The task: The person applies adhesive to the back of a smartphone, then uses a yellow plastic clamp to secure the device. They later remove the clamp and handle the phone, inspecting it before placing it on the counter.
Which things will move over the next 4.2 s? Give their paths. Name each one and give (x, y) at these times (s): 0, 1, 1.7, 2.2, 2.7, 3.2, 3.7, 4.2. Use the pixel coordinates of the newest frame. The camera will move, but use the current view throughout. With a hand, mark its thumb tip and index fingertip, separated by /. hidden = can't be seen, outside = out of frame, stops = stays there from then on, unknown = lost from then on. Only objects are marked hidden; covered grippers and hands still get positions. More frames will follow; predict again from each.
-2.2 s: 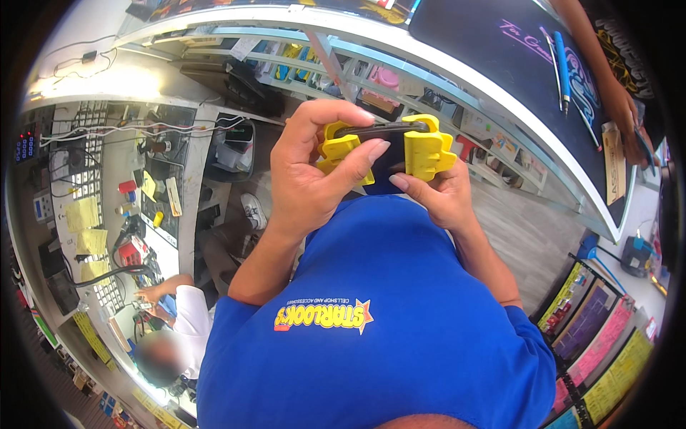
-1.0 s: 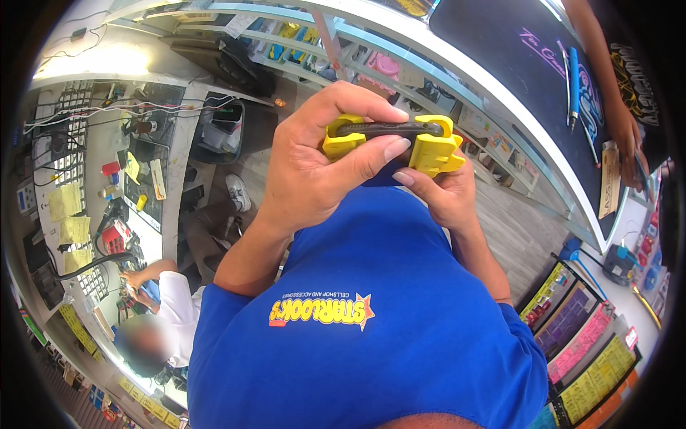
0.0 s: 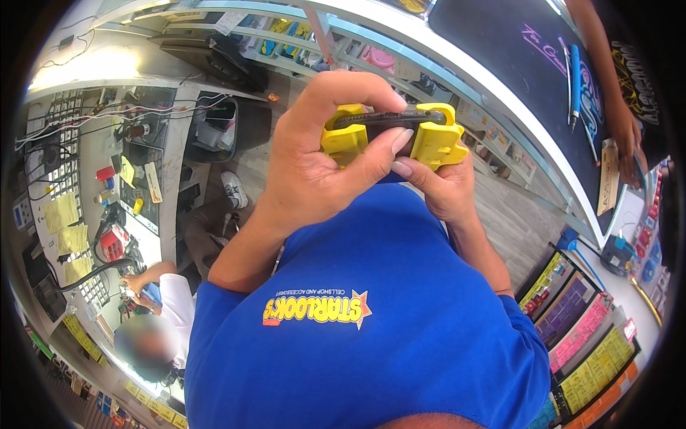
black smartphone with two yellow clamps: (391, 135) (379, 128) (376, 132) (363, 105) (369, 94) (393, 112) (390, 109) (412, 157)
left hand: (393, 139)/(389, 98) (381, 117)/(357, 52) (377, 122)/(352, 57) (340, 64)/(323, 23) (353, 84)/(316, 22) (374, 117)/(312, 62) (352, 109)/(316, 48) (391, 178)/(405, 145)
right hand: (395, 171)/(399, 128) (431, 145)/(437, 97) (396, 178)/(397, 104) (406, 167)/(394, 120) (385, 157)/(381, 123) (392, 175)/(392, 135) (389, 172)/(390, 134) (395, 155)/(391, 125)

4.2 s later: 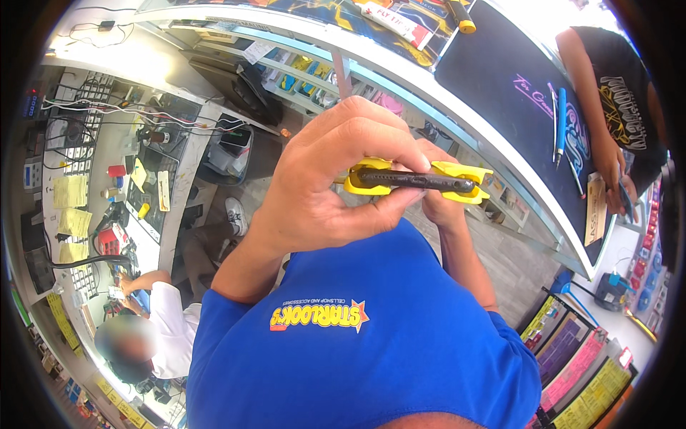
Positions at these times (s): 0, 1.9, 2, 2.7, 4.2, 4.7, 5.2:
black smartphone with two yellow clamps: (414, 181) (244, 158) (240, 158) (246, 176) (423, 37) outside (529, 67)
blue plastic clamp: hidden hidden hidden (292, 75) (471, 127) (463, 38) (524, 101)
left hand: (398, 191)/(411, 161) (246, 164)/(244, 155) (241, 164)/(239, 156) (243, 179)/(241, 173) (415, 55)/(407, 26) outside (530, 66)/(519, 68)
right hand: (399, 185)/(398, 159) (279, 156)/(279, 156) (280, 147)/(280, 150) (292, 79)/(299, 79) (473, 147)/(482, 140) (477, 94)/(463, 75) (553, 155)/(541, 142)

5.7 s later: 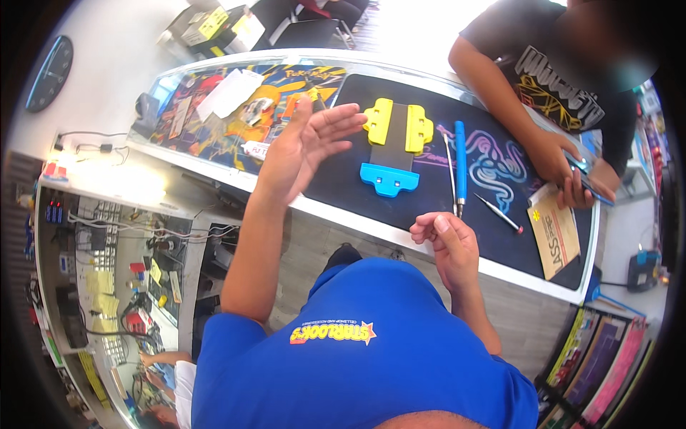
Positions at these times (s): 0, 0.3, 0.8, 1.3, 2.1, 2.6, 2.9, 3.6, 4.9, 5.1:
left hand: (309, 99)/(354, 113) (275, 156)/(359, 134) (246, 256)/(275, 187) (182, 262)/(202, 211) (194, 244)/(218, 196) (174, 207)/(208, 181) (183, 219)/(219, 186) (160, 203)/(192, 163) (168, 218)/(209, 175) (161, 206)/(197, 171)
right hand: (439, 218)/(418, 218) (414, 185)/(388, 158) (285, 183)/(263, 215) (191, 207)/(184, 236) (209, 187)/(202, 223) (223, 163)/(197, 170) (200, 179)/(192, 196) (205, 179)/(208, 156) (210, 163)/(209, 204) (208, 164)/(186, 180)

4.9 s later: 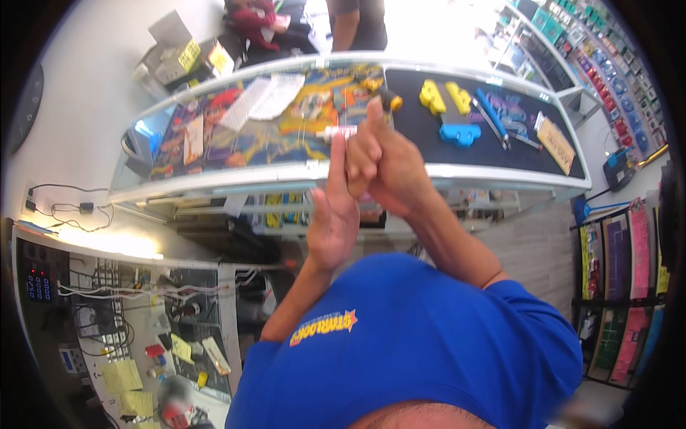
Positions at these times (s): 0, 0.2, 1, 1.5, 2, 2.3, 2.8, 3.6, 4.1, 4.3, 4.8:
brown alcohol spray bottle: (187, 310) (187, 310) (187, 310) (187, 310) (187, 310) (187, 310) (187, 310) (187, 310) (186, 308) (185, 305) (230, 328)
left hand: (306, 188)/(340, 137) (277, 183)/(328, 132) (279, 153)/(287, 108) (457, 171)/(461, 168) (497, 114)/(505, 133) (506, 107)/(521, 108) (481, 121)/(491, 146) (242, 299)/(252, 295) (236, 366)/(246, 350) (238, 381)/(243, 360) (228, 365)/(228, 355)
right hand: (382, 104)/(374, 154) (385, 102)/(344, 128) (307, 238)/(288, 166) (528, 127)/(529, 118) (554, 150)/(550, 147) (553, 152)/(548, 148) (522, 153)/(515, 154) (285, 234)/(302, 251) (193, 319)/(187, 296) (186, 312)/(182, 299) (235, 340)/(231, 332)

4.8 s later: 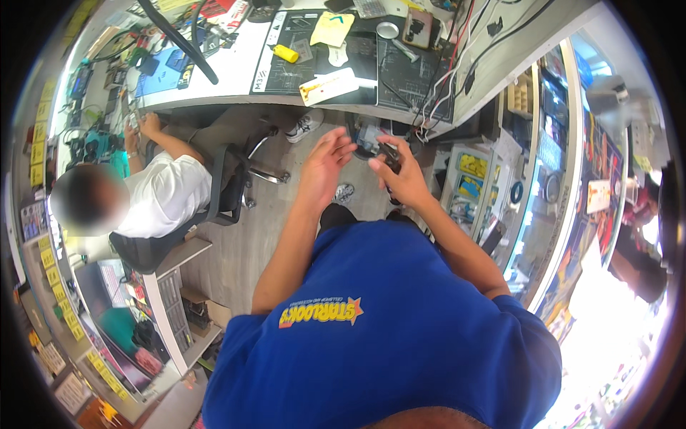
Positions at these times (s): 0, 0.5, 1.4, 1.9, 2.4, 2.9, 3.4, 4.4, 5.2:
brown alcohol spray bottle: (391, 161) (377, 219) (411, 324) (439, 266) (555, 79) (547, 90) (537, 103) stops
left hand: (330, 137)/(343, 134) (381, 167)/(380, 189) (432, 277)/(423, 287) (452, 211)/(447, 223) (445, 159)/(438, 169) (467, 133)/(477, 143) (511, 321)/(527, 308) outside (434, 386)/(455, 378)
right hand: (372, 162)/(377, 147) (362, 218)/(371, 211) (403, 319)/(408, 314) (434, 260)/(435, 259) (571, 78)/(548, 71) (508, 133)/(537, 117) (541, 396)/(578, 374) outside (424, 389)/(411, 368)

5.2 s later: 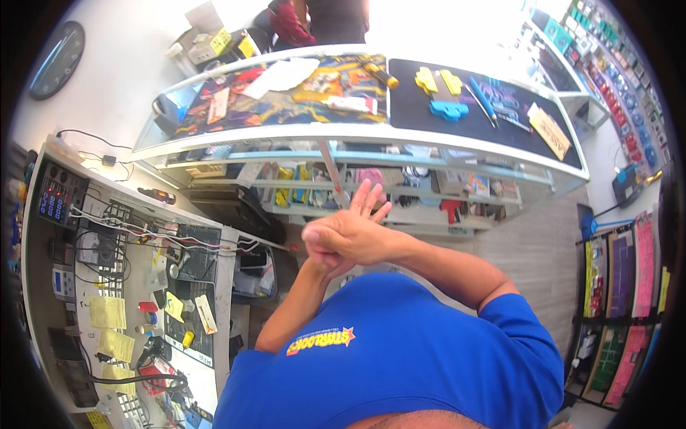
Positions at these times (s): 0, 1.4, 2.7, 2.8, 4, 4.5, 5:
left hand: (329, 215)/(366, 177) (280, 221)/(368, 176) (279, 213)/(355, 171) (280, 211)/(357, 170) (282, 176)/(337, 147) (300, 176)/(333, 154) (299, 177)/(336, 155)
right hand: (306, 233)/(309, 250) (313, 221)/(315, 252) (316, 212)/(318, 247) (316, 212)/(318, 247) (316, 193)/(304, 184) (313, 174)/(321, 175) (309, 184)/(319, 185)

